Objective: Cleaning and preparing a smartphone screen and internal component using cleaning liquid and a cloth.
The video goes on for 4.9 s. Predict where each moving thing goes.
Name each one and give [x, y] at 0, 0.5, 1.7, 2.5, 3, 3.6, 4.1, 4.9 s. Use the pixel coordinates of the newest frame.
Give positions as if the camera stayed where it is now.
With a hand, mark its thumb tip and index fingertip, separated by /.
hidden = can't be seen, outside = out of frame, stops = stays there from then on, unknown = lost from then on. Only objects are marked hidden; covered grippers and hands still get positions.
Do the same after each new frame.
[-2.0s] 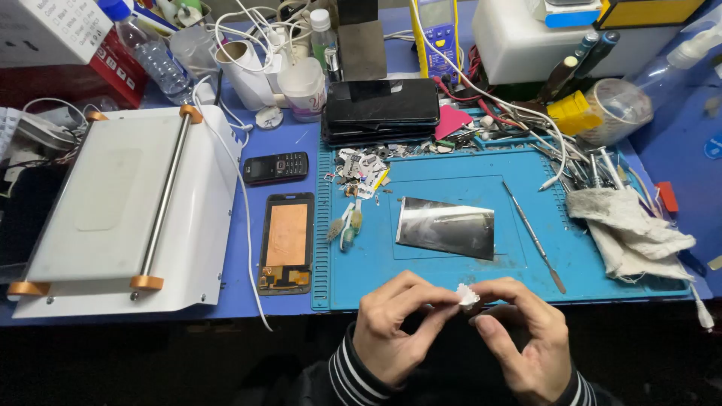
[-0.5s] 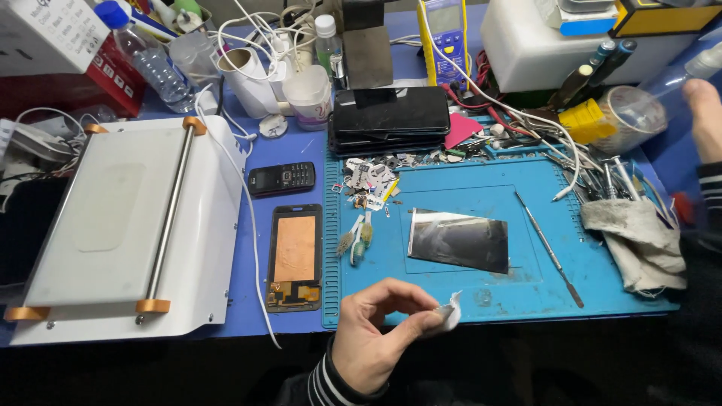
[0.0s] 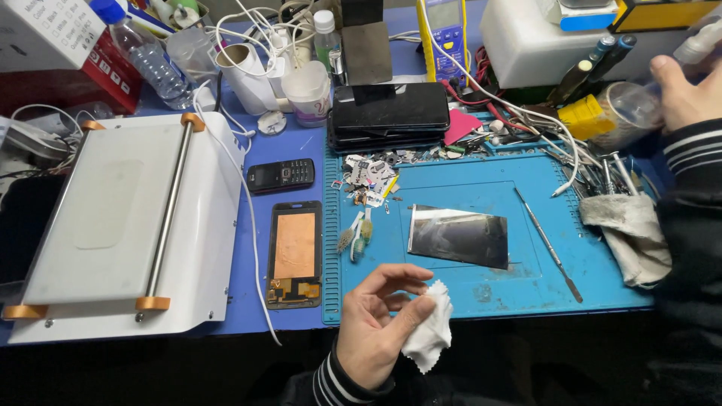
small white cleaning cloth: [430, 328] [440, 280] [446, 296] [431, 265] [432, 289] [453, 335] [468, 319] [482, 243]
clear spray bottle: [672, 77] [632, 313] [523, 322] [480, 349] [583, 277] [680, 64] [649, 93] hidden
smartphone display panel with black front and silver back: [458, 237] [458, 237] [458, 237] [458, 237] [458, 237] [458, 237] [458, 237] [455, 261]
left hand: [434, 307]/[428, 275] [443, 294]/[426, 281] [440, 312]/[419, 299] [415, 279]/[420, 242] [421, 298]/[420, 249] [439, 328]/[443, 314] [457, 332]/[465, 319] [442, 291]/[426, 215]
right hand: [665, 59]/[694, 47] [583, 296]/[581, 297] [491, 312]/[500, 299] [466, 331]/[458, 337] [586, 229]/[562, 212] [697, 26]/[712, 20] [642, 242]/[628, 207] [499, 264]/[508, 259]

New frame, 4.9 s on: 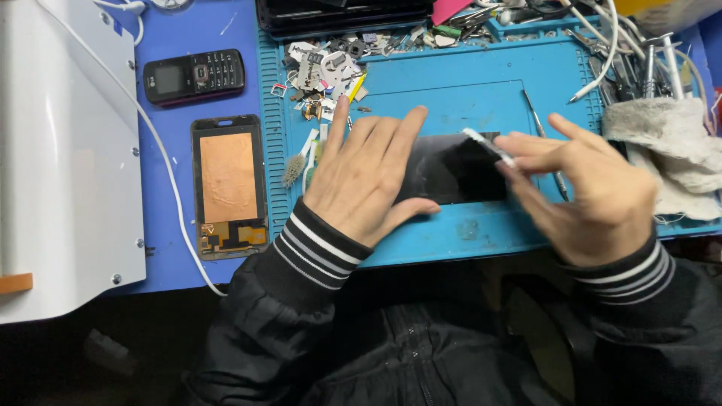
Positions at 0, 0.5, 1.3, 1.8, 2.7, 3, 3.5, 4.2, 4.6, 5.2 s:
small white cleaning cloth: [487, 147] [443, 172] [426, 176] [445, 168] [414, 184] [405, 178] [388, 180] [386, 166] [387, 157] [386, 171]
left hand: [430, 206]/[415, 108] [397, 207]/[373, 119] [400, 205]/[374, 129] [399, 205]/[370, 129] [401, 210]/[372, 116] [398, 210]/[373, 116] [399, 211]/[370, 123] [426, 216]/[352, 109] [426, 241]/[363, 108] [429, 237]/[366, 111]
right hand: [505, 173]/[520, 168] [446, 243]/[436, 172] [438, 246]/[427, 168] [443, 237]/[436, 168] [417, 268]/[403, 183] [411, 247]/[399, 172] [405, 242]/[385, 173] [387, 233]/[375, 158] [387, 242]/[374, 161] [389, 248]/[377, 172]

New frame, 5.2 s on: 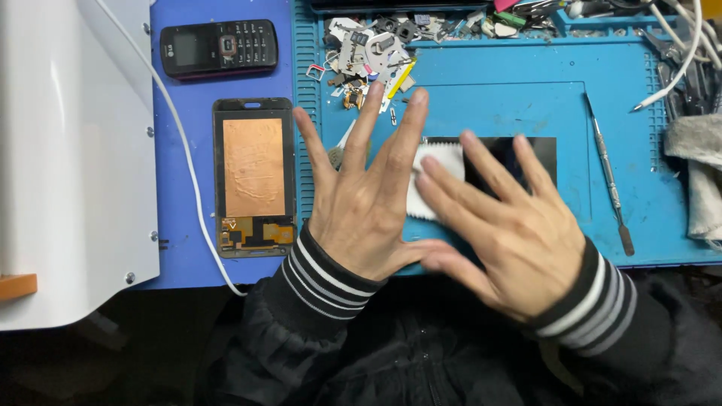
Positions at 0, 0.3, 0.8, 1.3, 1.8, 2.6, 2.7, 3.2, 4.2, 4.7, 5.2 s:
small white cleaning cloth: [434, 177] [441, 175] [458, 148] [506, 177] [465, 200] [579, 141] [501, 146] [616, 131] [628, 192] [637, 151] [597, 161]
left hand: [467, 249]/[425, 107] [465, 257]/[426, 110] [470, 261]/[427, 113] [467, 263]/[426, 119] [478, 265]/[428, 119] [473, 237]/[435, 118] [465, 222]/[440, 120] [463, 214]/[442, 124] [469, 215]/[437, 119] [466, 213]/[436, 116] [487, 258]/[440, 124]
right hand: [428, 262]/[424, 177] [430, 261]/[428, 175] [439, 248]/[443, 164] [494, 248]/[502, 170] [461, 271]/[468, 189] [488, 210]/[533, 127] [444, 225]/[485, 135] [489, 213]/[538, 132] [519, 254]/[567, 179] [520, 222]/[572, 154] [498, 226]/[540, 150]

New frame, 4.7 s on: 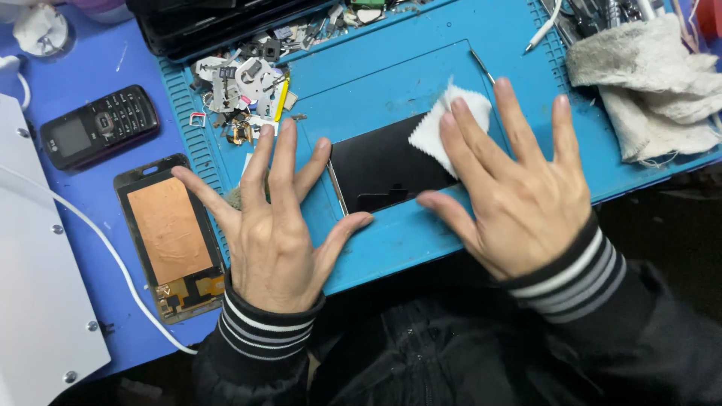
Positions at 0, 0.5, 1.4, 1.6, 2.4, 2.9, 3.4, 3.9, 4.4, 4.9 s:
small white cleaning cloth: [450, 126] [434, 143] [364, 188] [372, 186] [412, 194] [666, 79] outside stops
smartphone display panel with black front and silver back: [395, 164] [395, 164] [395, 164] [395, 164] [395, 164] [404, 165] [422, 183] [381, 165] [395, 170] [400, 161]
left hand: [379, 215]/[312, 137] [402, 254]/[319, 143] [394, 242]/[310, 136] [398, 246]/[313, 140] [406, 266]/[314, 143] [397, 209]/[337, 139] [395, 212]/[394, 176] [353, 206]/[362, 189] [343, 238]/[351, 209] [524, 273]/[468, 155]
right hand: [424, 209]/[448, 130] [401, 221]/[416, 136] [363, 273]/[365, 169] [367, 291]/[369, 181] [413, 282]/[411, 185] [660, 151]/[644, 140] [548, 185]/[581, 85] [463, 155]/[458, 148] [580, 192]/[592, 203] [651, 263]/[669, 284]

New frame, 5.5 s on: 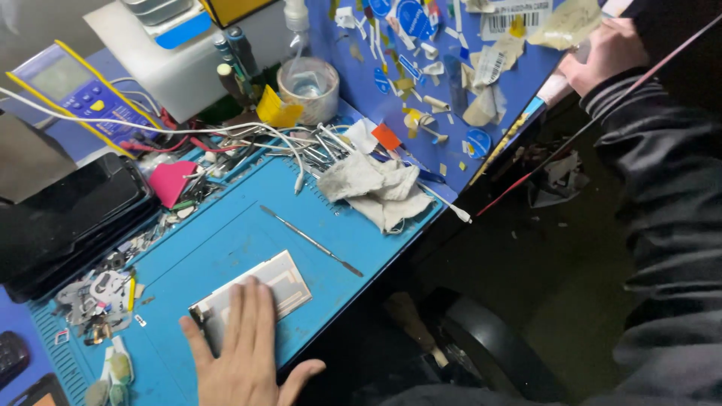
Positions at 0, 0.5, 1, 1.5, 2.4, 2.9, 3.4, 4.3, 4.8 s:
roll of masking tape: hidden hidden [460, 229] [234, 319] [146, 386] [158, 394] [184, 397] [205, 339] [227, 334]
small piece of masking tape: hidden hidden hidden hidden hidden hidden hidden [172, 376] [160, 391]
left hand: [327, 364]/[263, 293] [321, 346]/[229, 294] [311, 353]/[230, 305] outside outside outside [135, 405]/outside outside [182, 392]/[157, 397]

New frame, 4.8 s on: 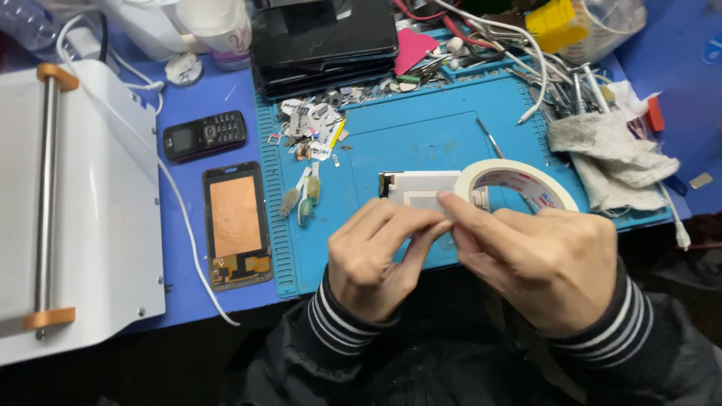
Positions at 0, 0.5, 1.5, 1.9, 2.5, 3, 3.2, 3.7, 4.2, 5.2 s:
roll of masking tape: [516, 205] [561, 263] hidden hidden hidden hidden hidden hidden hidden hidden
small piece of masking tape: [413, 215] [402, 220] [407, 223] [409, 223] [426, 226] [428, 208] [428, 203] [421, 195] [421, 189] hidden
left hand: [441, 228]/[439, 217] [401, 211]/[396, 208] [414, 240]/[410, 239] [440, 271]/[418, 223] [430, 280]/[388, 186] [365, 230]/[365, 202] [400, 235]/[398, 211] [449, 269]/[421, 195] [448, 269]/[417, 203] [459, 286]/[430, 187]
right hand: [464, 233]/[450, 192] [497, 312]/[491, 298] unknown

